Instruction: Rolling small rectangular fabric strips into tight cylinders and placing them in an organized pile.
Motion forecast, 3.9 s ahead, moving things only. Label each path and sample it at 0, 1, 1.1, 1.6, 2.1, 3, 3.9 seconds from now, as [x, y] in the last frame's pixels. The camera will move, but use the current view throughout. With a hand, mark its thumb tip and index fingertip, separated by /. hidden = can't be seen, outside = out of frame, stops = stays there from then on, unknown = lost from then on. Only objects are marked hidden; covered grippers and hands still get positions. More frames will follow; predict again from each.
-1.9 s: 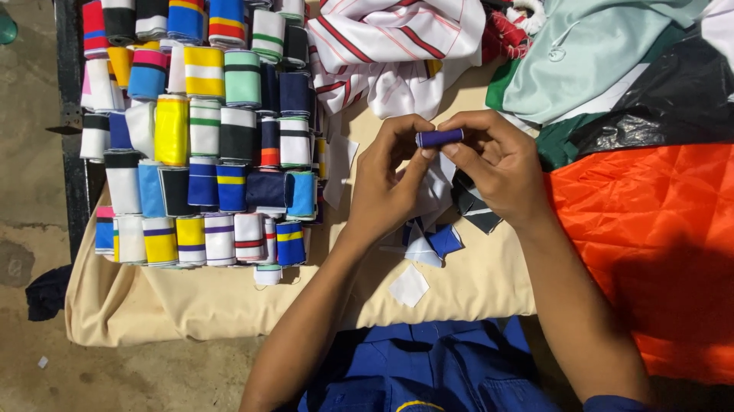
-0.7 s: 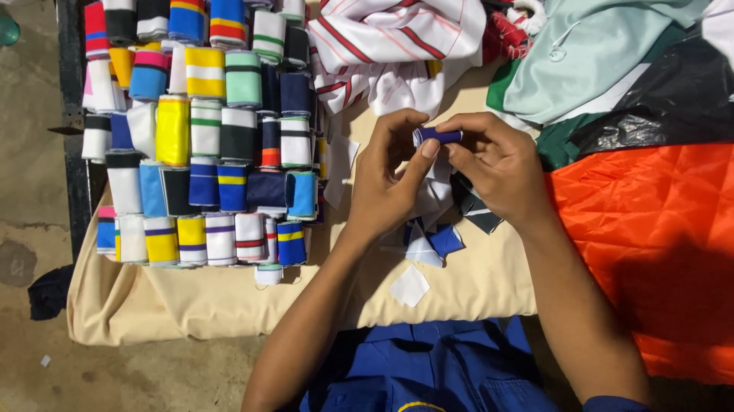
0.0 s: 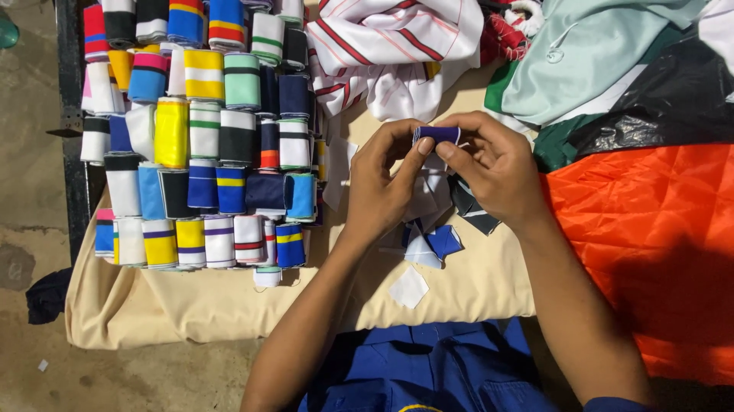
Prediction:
purple fabric roll: [438, 135] [435, 136] [436, 136] [341, 210] [187, 246] [186, 236] [186, 236]
left hand: [429, 141]/[426, 126] [434, 146]/[428, 123] [435, 149]/[427, 126] [298, 252]/[284, 233] [162, 289]/[145, 289] [194, 329]/[196, 287] [419, 224]/[413, 209]
right hand: [440, 142]/[438, 121] [447, 138]/[453, 106] [448, 139]/[457, 104] [336, 216]/[331, 195] [163, 256]/[138, 239] [348, 186]/[340, 181] [519, 145]/[525, 140]

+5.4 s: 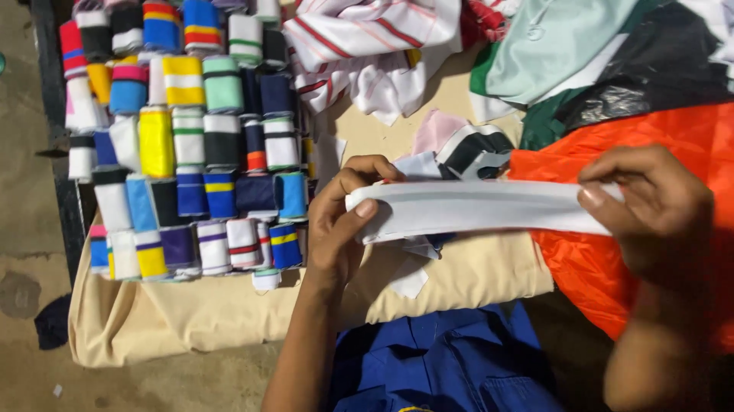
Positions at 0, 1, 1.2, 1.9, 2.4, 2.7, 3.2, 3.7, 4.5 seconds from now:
white fabric strip with grey stripe: [482, 208] outside outside outside hidden hidden hidden hidden hidden
pale blue fabric strip: hidden hidden hidden [430, 188] [418, 181] [436, 141] [442, 197] [417, 169] [441, 163]
left hand: [372, 207]/[370, 213] outside outside [412, 187]/[417, 154] [410, 151]/[417, 141] [435, 135]/[415, 126] [409, 153]/[429, 132] [431, 97]/[438, 43] [437, 218]/[479, 197]
right hand: [588, 189]/[593, 170] outside unknown

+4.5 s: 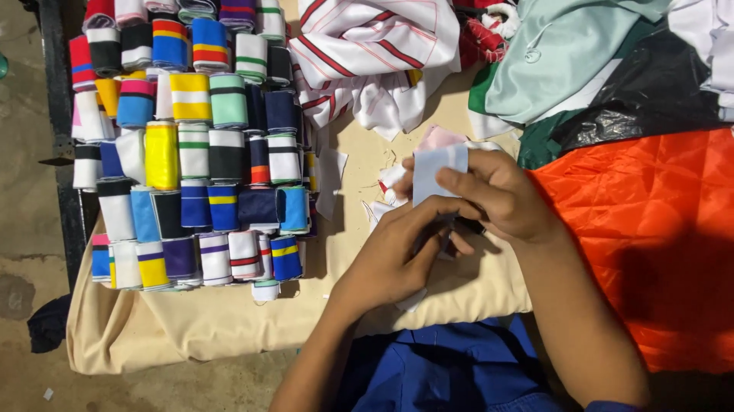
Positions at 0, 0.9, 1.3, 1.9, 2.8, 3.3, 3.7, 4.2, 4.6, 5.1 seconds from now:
pale blue fabric strip: [439, 181] [410, 229] [401, 225] [402, 222] [399, 224] [398, 228] [398, 237] [399, 233] [400, 228] [402, 225]
blue fabric strip with white stripe: hidden [442, 149] [448, 147] [426, 139] [416, 141] [419, 141] [420, 137] [427, 132] [426, 133] [422, 136]
left hand: [434, 236]/[474, 218] [427, 176]/[406, 133] [432, 143]/[433, 113] [416, 137]/[406, 118] [398, 130]/[404, 146] [405, 136]/[410, 141] [408, 146]/[410, 152] [402, 142]/[407, 137] [409, 143]/[410, 134] [398, 139]/[405, 125]
right hand: [446, 171]/[413, 174] [457, 146]/[442, 152] [467, 143]/[434, 123] [439, 120]/[434, 131] [416, 143]/[419, 135] [426, 132]/[422, 133] [428, 135]/[423, 143] [428, 144]/[430, 133] [429, 143]/[432, 128] [431, 139]/[429, 122]

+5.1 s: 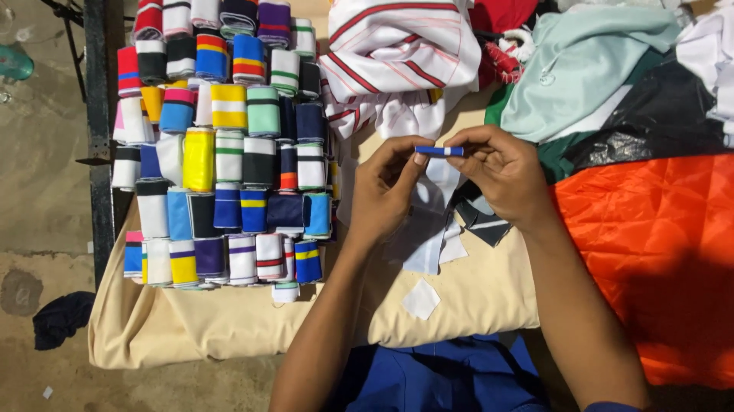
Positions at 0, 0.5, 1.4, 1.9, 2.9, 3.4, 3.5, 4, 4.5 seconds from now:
left hand: [423, 154]/[430, 141] [412, 154]/[427, 148] [428, 157]/[424, 147] [422, 152]/[429, 140] [430, 155]/[420, 128] [427, 153]/[428, 142] [430, 156]/[428, 144] [410, 149]/[426, 141] [427, 152]/[429, 136]

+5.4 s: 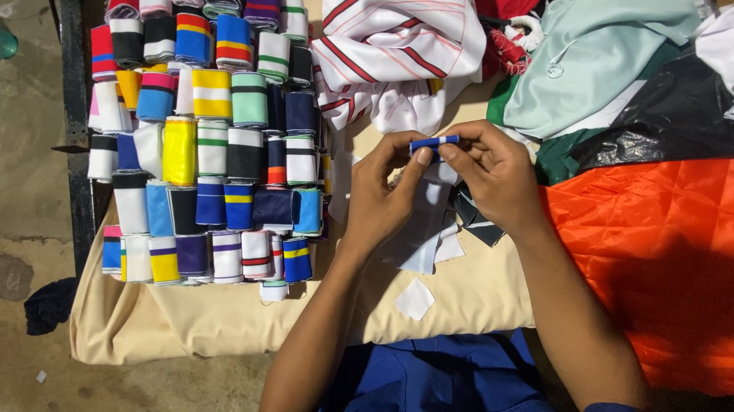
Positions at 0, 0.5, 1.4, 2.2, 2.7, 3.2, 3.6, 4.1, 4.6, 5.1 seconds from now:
left hand: [425, 151]/[427, 139] [423, 151]/[428, 136] [409, 151]/[428, 149] [433, 156]/[430, 137] [429, 151]/[428, 136] [425, 150]/[424, 135] [427, 152]/[426, 134] [414, 154]/[429, 146] [429, 154]/[425, 136] [425, 153]/[429, 140]
right hand: [447, 146]/[443, 135] [450, 147]/[447, 134] [457, 151]/[452, 141] [446, 157]/[445, 139] [443, 152]/[441, 135] [444, 154]/[438, 142] [445, 155]/[442, 139] [467, 151]/[450, 137] [447, 150]/[444, 134] [445, 150]/[442, 136]

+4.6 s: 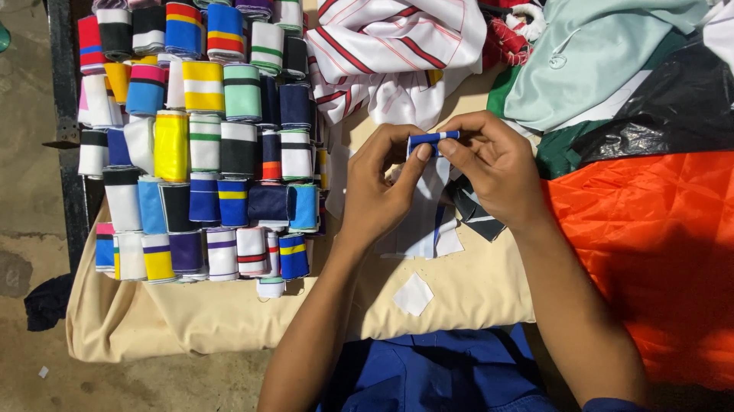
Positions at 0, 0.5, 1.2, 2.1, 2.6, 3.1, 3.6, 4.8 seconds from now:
pale blue fabric strip: [421, 217] [422, 216] [419, 205] [421, 206] [425, 200] [425, 195] stops
left hand: [426, 147]/[422, 128] [423, 146]/[426, 133] [396, 137]/[419, 123] [416, 140]/[409, 118] [421, 147]/[417, 126] stops

